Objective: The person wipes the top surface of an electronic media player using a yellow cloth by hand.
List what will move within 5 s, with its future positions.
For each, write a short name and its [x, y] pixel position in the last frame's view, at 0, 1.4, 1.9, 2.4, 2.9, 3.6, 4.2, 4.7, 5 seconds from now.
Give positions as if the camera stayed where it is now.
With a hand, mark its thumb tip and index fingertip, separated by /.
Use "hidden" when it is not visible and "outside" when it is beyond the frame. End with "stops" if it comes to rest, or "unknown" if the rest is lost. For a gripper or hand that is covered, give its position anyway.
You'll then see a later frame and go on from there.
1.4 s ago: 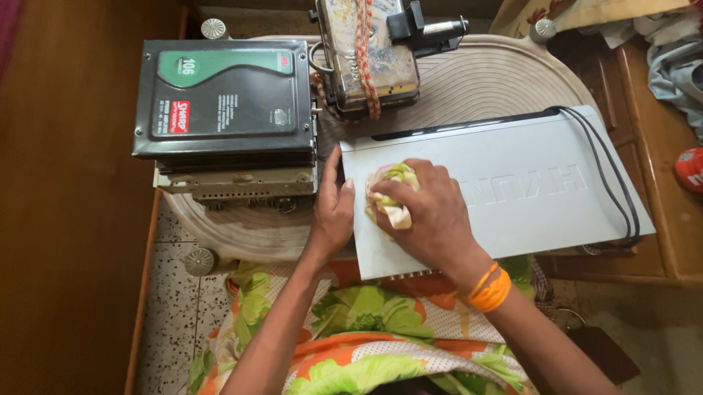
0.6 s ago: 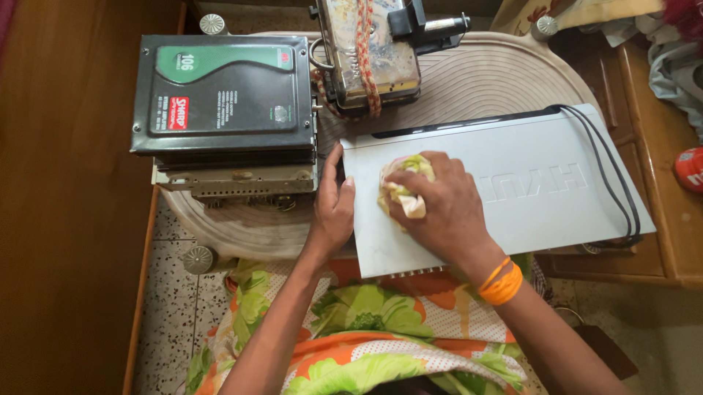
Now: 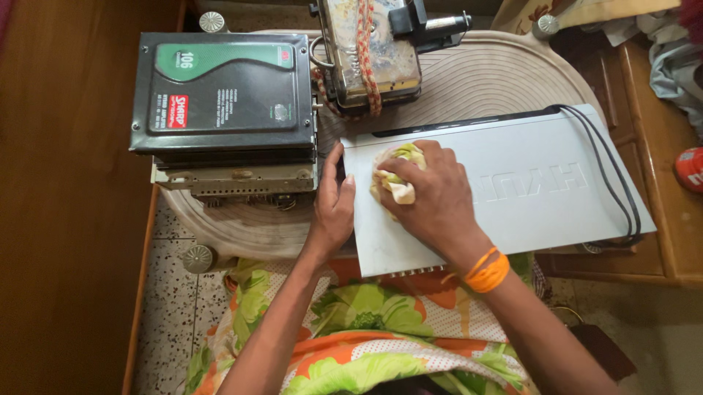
crumpled yellow-green cloth: [398, 176] [384, 189] [384, 196] [390, 195] [394, 191] [405, 196] [408, 185] [409, 190] [391, 185]
right hand: [380, 192]/[383, 166] [370, 210]/[368, 185] [370, 217]/[370, 191] [375, 214]/[377, 189] [378, 207]/[379, 183] [389, 214]/[389, 190] [392, 201]/[393, 179] [392, 206]/[394, 183] [374, 204]/[376, 180]

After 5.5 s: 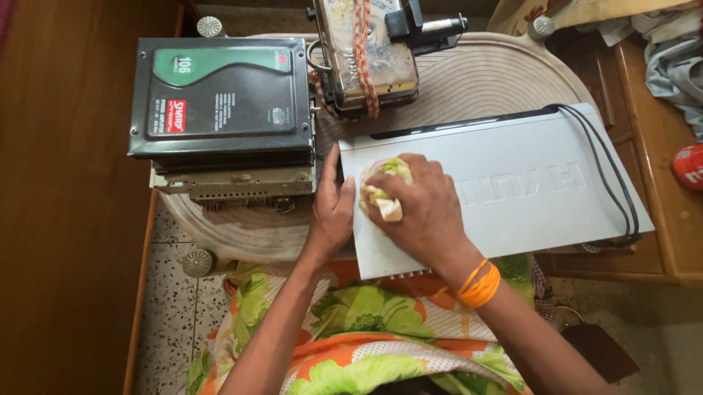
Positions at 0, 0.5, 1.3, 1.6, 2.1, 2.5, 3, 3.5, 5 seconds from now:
crumpled yellow-green cloth: [386, 188] [387, 181] [396, 196] [388, 180] [388, 184] [399, 184] [398, 188] [398, 194] [402, 201]
right hand: [370, 207]/[372, 184] [371, 199]/[375, 176] [382, 216]/[382, 193] [372, 199]/[373, 176] [372, 202]/[375, 179] [384, 203]/[386, 178] [382, 205]/[383, 183] [385, 213]/[383, 186] [386, 217]/[388, 194]

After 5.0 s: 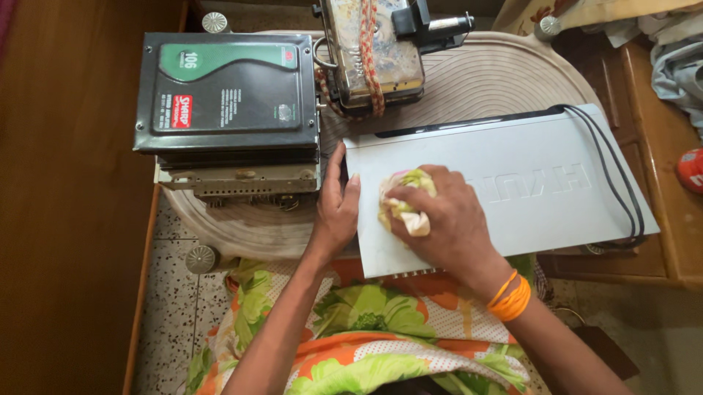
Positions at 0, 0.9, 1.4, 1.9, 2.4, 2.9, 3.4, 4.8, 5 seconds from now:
crumpled yellow-green cloth: [406, 201] [392, 213] [391, 203] [391, 201] [400, 192] [408, 189] [407, 195] [398, 212] [407, 194]
right hand: [390, 217]/[392, 194] [379, 237]/[377, 212] [375, 222]/[376, 197] [376, 219]/[377, 196] [384, 209]/[386, 185] [390, 205]/[393, 185] [390, 209]/[392, 187] [384, 234]/[383, 210] [390, 211]/[393, 190]

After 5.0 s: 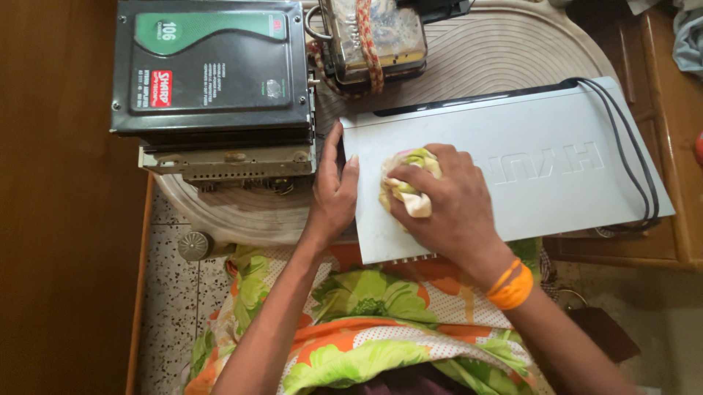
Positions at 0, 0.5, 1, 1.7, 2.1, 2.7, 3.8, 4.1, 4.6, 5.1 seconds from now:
crumpled yellow-green cloth: [409, 181] [402, 184] [403, 174] [382, 206] [393, 204] [400, 202] [423, 169] [440, 154] [432, 156] [434, 151]
left hand: [352, 160]/[337, 125] [353, 159]/[338, 124] [350, 159]/[339, 125] [349, 157]/[338, 124] [349, 157]/[337, 124] [349, 158]/[337, 124] [374, 154]/[380, 131] [366, 146]/[373, 126] [365, 147]/[362, 121] [366, 144]/[353, 117]
right hand: [390, 199]/[393, 177] [383, 202]/[386, 180] [384, 195]/[387, 172] [369, 230]/[367, 203] [377, 226]/[378, 198] [384, 222]/[385, 195] [405, 188]/[409, 159] [420, 170]/[426, 144] [414, 173]/[418, 145] [415, 169]/[420, 142]

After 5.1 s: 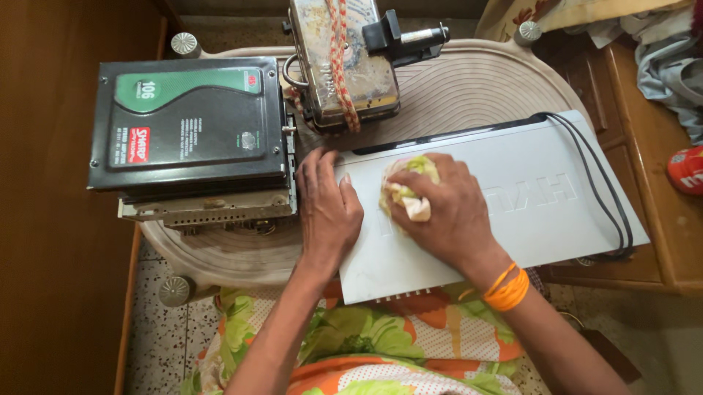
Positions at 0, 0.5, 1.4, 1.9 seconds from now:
crumpled yellow-green cloth: [409, 187] [402, 178] [379, 154] [374, 150]
right hand: [392, 204]/[394, 178] [385, 193]/[388, 170] [363, 175]/[366, 152] [358, 171]/[362, 148]

